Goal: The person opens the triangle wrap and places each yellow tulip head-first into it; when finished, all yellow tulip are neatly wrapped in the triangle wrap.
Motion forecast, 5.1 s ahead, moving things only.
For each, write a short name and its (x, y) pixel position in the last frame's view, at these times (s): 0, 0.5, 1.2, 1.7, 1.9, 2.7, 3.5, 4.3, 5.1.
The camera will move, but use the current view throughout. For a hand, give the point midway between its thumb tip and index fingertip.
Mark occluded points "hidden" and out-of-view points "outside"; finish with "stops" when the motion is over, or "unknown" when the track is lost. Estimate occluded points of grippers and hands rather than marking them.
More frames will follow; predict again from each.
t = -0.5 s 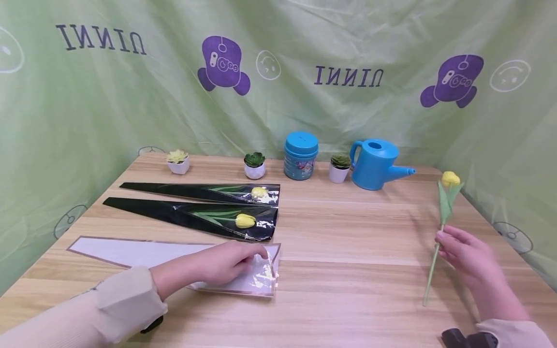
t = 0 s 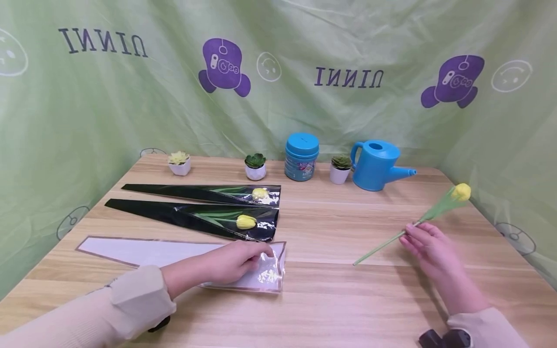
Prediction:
yellow tulip with green stem: (416, 224) (378, 225) (342, 236) (324, 238) (313, 240) (294, 244) (290, 245) (287, 241) (290, 246)
white and clear triangle wrap: (191, 259) (196, 256) (200, 255) (202, 252) (201, 252) (198, 254) (193, 253) stops
left hand: (266, 263) (267, 260) (270, 259) (272, 256) (273, 254) (271, 255) (267, 255) stops
right hand: (413, 227) (373, 228) (333, 239) (314, 242) (305, 245) (293, 255) (326, 229) (312, 227) (315, 238)

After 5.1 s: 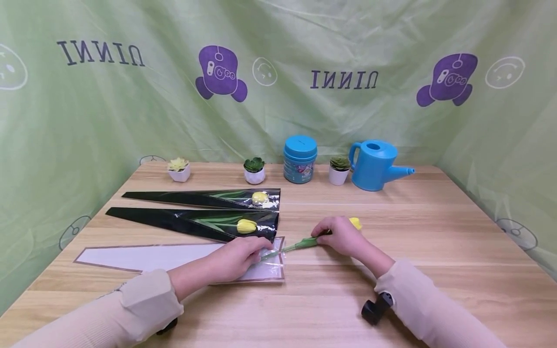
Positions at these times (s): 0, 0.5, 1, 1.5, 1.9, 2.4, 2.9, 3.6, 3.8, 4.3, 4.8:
yellow tulip with green stem: (291, 248) (284, 253) (268, 260) (261, 260) (258, 260) (254, 260) (242, 257) (221, 259) (219, 259) (218, 258) hidden
right hand: (315, 240) (307, 249) (291, 258) (282, 260) (290, 251) (312, 261) (302, 260) (282, 264) stops

